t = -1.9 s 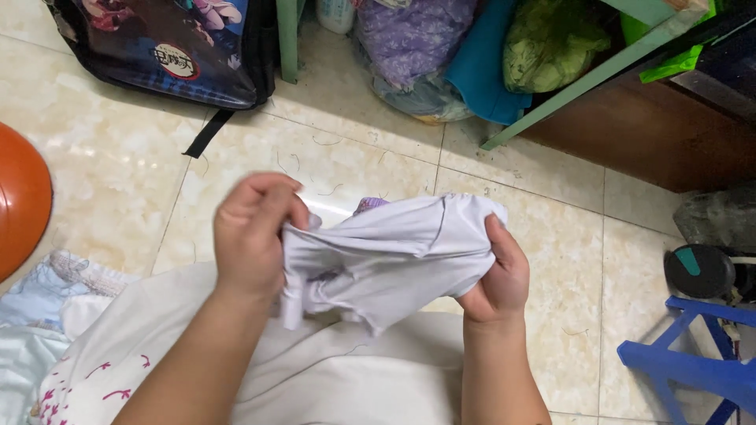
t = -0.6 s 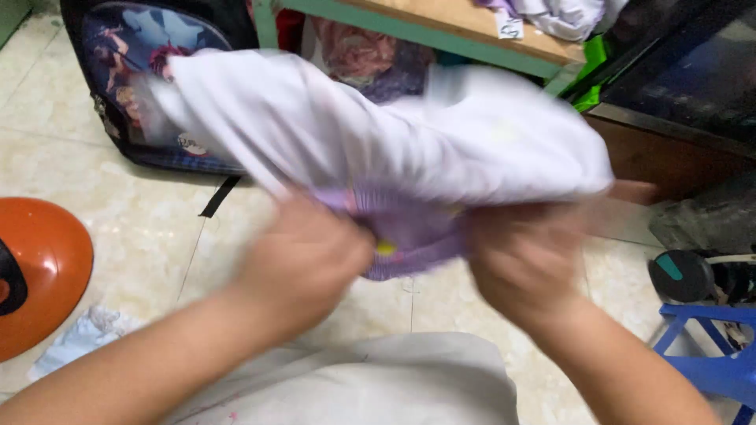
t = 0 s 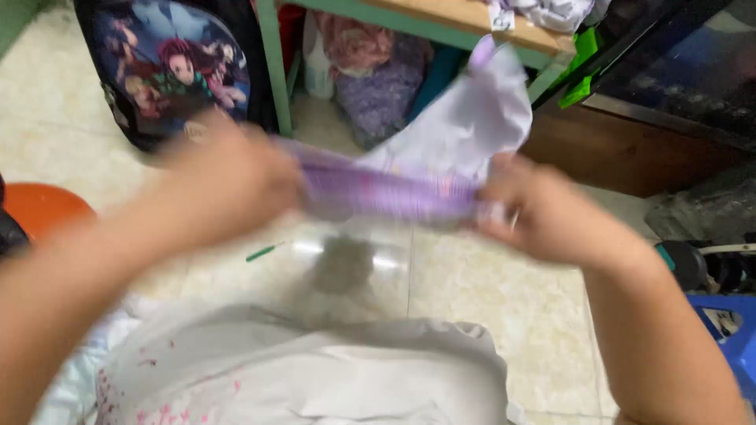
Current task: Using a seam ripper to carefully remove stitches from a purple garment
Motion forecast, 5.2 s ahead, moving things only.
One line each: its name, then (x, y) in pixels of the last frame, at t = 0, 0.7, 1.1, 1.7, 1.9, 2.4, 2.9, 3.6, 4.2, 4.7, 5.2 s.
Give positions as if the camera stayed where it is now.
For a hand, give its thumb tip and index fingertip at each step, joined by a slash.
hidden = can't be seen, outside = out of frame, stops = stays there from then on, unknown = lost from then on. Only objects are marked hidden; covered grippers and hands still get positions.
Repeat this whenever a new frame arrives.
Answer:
purple patterned shorts with pale inside: (419, 159) (386, 234) (339, 254) (366, 284) (377, 246) (377, 254) (377, 250) (379, 248) (390, 245) stops
left hand: (286, 185)/(282, 193) (283, 220)/(291, 205) (323, 229)/(365, 210) (333, 221)/(330, 202) (358, 279)/(354, 256) (302, 247)/(305, 224) (331, 254)/(329, 250) (328, 249)/(326, 249) (336, 254)/(337, 245) (336, 256)/(337, 250) (330, 258)/(332, 256)
right hand: (476, 225)/(483, 222) (511, 162)/(521, 152) (435, 246)/(421, 170) (388, 258)/(375, 233) (388, 247)/(377, 225) (394, 249)/(386, 220) (387, 257)/(382, 226) (388, 256)/(381, 225) (383, 263)/(386, 232) (367, 272)/(374, 240) (386, 265)/(393, 227)

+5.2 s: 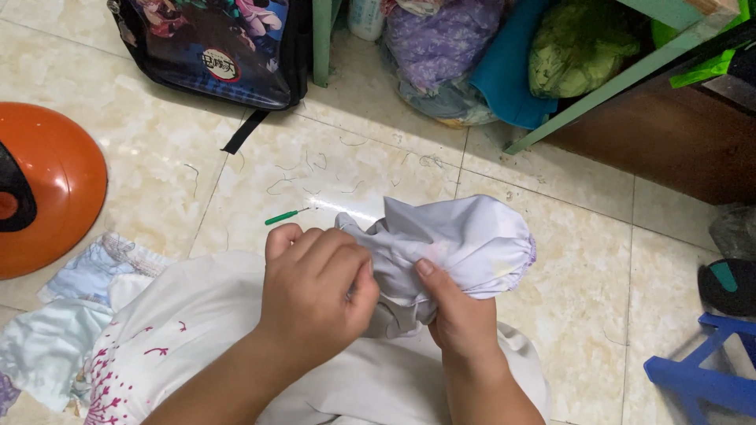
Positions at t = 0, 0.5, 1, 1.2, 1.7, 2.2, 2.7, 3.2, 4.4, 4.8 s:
purple patterned shorts with pale inside: (437, 254) (413, 258) (400, 265) (385, 321) outside (405, 175) (378, 350) (380, 358) outside (397, 318)
left hand: (364, 264)/(368, 264) (359, 270)/(370, 223) (299, 196)/(299, 207) (363, 322)/(410, 284) outside (280, 325)/(276, 322) (344, 417)/(364, 408) (329, 373)/(369, 344) outside (295, 350)/(293, 337)
right hand: (427, 271)/(438, 223) (480, 262)/(448, 213) (446, 283)/(442, 230) (388, 347)/(374, 306) (437, 420)/(492, 415) (509, 334)/(516, 339) (410, 298)/(420, 279) (442, 290)/(396, 279) outside (413, 373)/(443, 345)

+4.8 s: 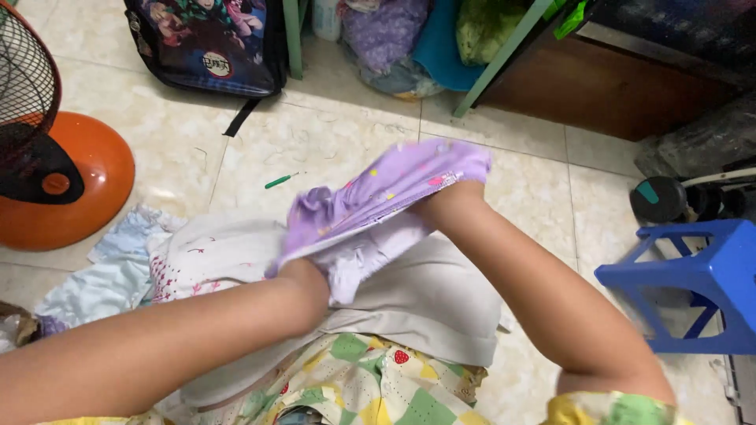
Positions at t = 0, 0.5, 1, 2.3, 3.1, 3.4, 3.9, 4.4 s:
purple patterned shorts with pale inside: (376, 213) (334, 176) (329, 136) (421, 202) (381, 179) (422, 133) outside outside
left hand: (304, 256)/(302, 249) (236, 148)/(252, 147) (290, 128)/(298, 113) (345, 131)/(339, 88) (373, 162)/(395, 161) (297, 184)/(303, 187) (307, 216)/(307, 219) (312, 218)/(311, 222)
right hand: (382, 217)/(408, 221) (435, 180)/(416, 183) (434, 142)/(424, 136) (446, 199)/(434, 199) (362, 228)/(390, 180) (430, 125)/(480, 95) outside (457, 32)/(453, 19)

